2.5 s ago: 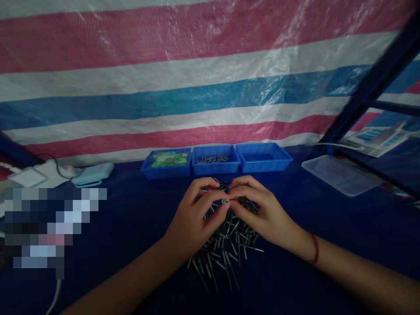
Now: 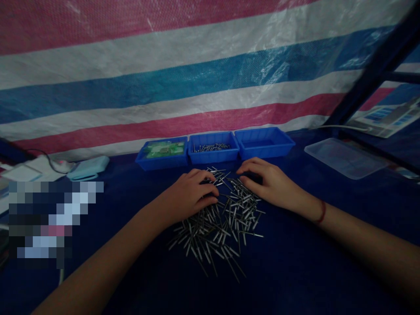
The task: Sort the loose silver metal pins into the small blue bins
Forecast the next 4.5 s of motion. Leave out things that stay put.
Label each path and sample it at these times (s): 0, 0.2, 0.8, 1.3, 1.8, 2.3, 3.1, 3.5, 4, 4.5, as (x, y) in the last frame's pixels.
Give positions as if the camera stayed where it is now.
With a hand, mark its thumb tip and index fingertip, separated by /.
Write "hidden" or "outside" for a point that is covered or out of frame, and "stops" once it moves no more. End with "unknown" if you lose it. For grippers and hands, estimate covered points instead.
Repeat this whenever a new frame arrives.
pile of silver metal pins: (219, 219) (219, 219) (219, 219) (219, 219) (219, 219) (219, 219) (218, 213) (212, 198) (211, 193) (216, 207)
silver metal pin: hidden hidden (226, 182) (229, 191) (230, 190) (226, 187) hidden hidden hidden hidden
left hand: (216, 200)/(218, 197) (215, 202)/(214, 202) (219, 186)/(222, 184) (228, 195)/(232, 190) (225, 194)/(228, 189) (227, 193)/(222, 187) (219, 260)/(207, 190) (226, 223)/(217, 168) (252, 279)/(250, 235) (222, 237)/(229, 240)
right hand: (243, 178)/(236, 176) (243, 178)/(236, 177) (233, 188)/(231, 184) (236, 192)/(230, 189) (236, 193)/(231, 190) (235, 185)/(228, 190) (243, 251)/(228, 183) (220, 202)/(205, 179) (222, 180)/(218, 175) (228, 172)/(225, 176)

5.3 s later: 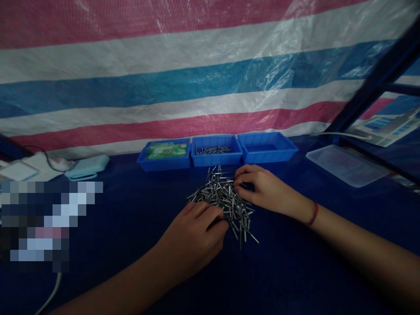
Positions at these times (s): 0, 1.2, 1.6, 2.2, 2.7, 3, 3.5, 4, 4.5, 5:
silver metal pin: hidden hidden (237, 182) (219, 205) (219, 204) (218, 205) (221, 152) hidden hidden hidden
left hand: (222, 231)/(227, 228) (224, 230)/(232, 218) (225, 226)/(230, 209) (218, 210)/(222, 207) (216, 208)/(218, 204) (213, 209)/(216, 203) (206, 199)/(208, 191) (197, 185)/(204, 180) (238, 186)/(237, 189) (240, 188)/(237, 192)
right hand: (237, 188)/(235, 193) (237, 192)/(234, 194) (238, 185)/(237, 187) (221, 207)/(221, 203) (228, 207)/(221, 204) (225, 205)/(218, 206) (228, 151)/(224, 156) (240, 171)/(235, 167) (249, 171)/(242, 168) (249, 172)/(242, 172)

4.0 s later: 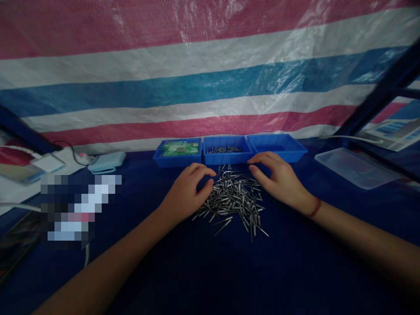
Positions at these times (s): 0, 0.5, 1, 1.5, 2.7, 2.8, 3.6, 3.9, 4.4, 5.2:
silver metal pin: hidden hidden hidden hidden (256, 163) (255, 166) (253, 179) (252, 182) (248, 180) hidden
left hand: (211, 180)/(218, 176) (248, 183)/(247, 186) (251, 185)/(247, 189) (245, 189)/(245, 189) (255, 167)/(255, 169) (254, 169)/(255, 172) (249, 186)/(250, 187) (251, 187)/(252, 186) (249, 186)/(246, 186) (209, 181)/(216, 179)
right hand: (251, 168)/(246, 165) (259, 169)/(252, 167) (259, 170)/(252, 170) (259, 171)/(251, 170) (257, 179)/(250, 175) (256, 178)/(248, 178) (257, 186)/(256, 183) (262, 185)/(256, 180) (254, 189)/(246, 190) (245, 175)/(231, 176)

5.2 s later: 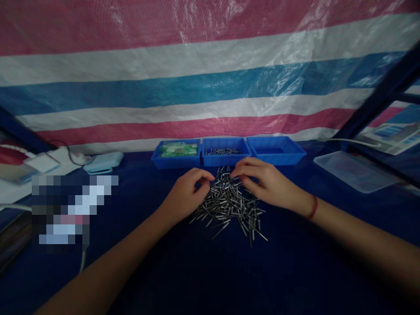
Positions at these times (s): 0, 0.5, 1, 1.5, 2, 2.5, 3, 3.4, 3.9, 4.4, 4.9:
left hand: (208, 183)/(215, 181) (227, 203)/(236, 197) (233, 206)/(239, 199) (234, 207)/(234, 204) (232, 203)/(234, 202) (227, 195)/(233, 190) (234, 196)/(236, 192) (234, 195)/(236, 191) (231, 191)/(234, 188) (234, 199)/(239, 201) (226, 193)/(232, 181)
right hand: (244, 177)/(230, 179) (253, 190)/(241, 193) (250, 200)/(243, 202) (244, 202)/(238, 205) (243, 207)/(239, 207) (250, 195)/(246, 197) (243, 191)/(239, 195) (243, 193)/(239, 197) (244, 197)/(240, 192) (250, 206)/(241, 200) (234, 137)/(235, 145)

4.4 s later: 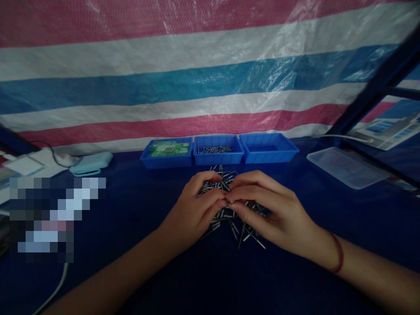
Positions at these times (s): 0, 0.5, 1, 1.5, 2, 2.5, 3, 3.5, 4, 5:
left hand: (222, 199)/(228, 201) (214, 194)/(220, 181) (213, 195)/(220, 190) (215, 181)/(220, 179) (235, 188)/(237, 189) (231, 187)/(230, 188) (229, 186)/(228, 188) (230, 189)/(226, 191) (230, 189)/(232, 190) (238, 179)/(240, 181)
right hand: (236, 207)/(227, 202) (222, 135)/(225, 143) (238, 164)/(238, 163) (253, 165)/(248, 165) (250, 169)/(245, 170) (250, 170)/(244, 170) (248, 173)/(242, 172) (248, 173)/(242, 171) (249, 174)/(241, 173) (246, 180)/(242, 179)

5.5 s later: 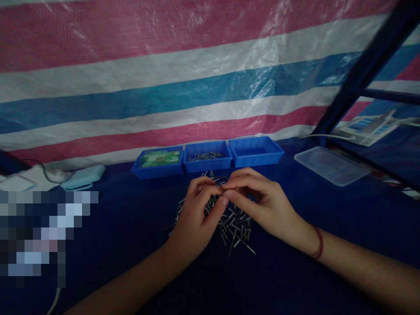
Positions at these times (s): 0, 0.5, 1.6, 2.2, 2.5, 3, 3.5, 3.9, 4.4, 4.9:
left hand: (223, 198)/(226, 196) (218, 197)/(220, 192) (218, 197)/(221, 197) (222, 194)/(217, 194) (216, 196)/(220, 198) (221, 195)/(221, 195) (225, 202)/(225, 200) (224, 205)/(226, 200) (222, 205)/(225, 201) (220, 203)/(217, 202)
right hand: (227, 193)/(223, 189) (228, 196)/(221, 193) (235, 185)/(230, 186) (240, 188)/(233, 186) (240, 190)/(231, 189) (238, 191)/(231, 192) (228, 202)/(227, 202) (233, 204)/(226, 200) (232, 203)/(228, 202) (230, 200)/(222, 199)

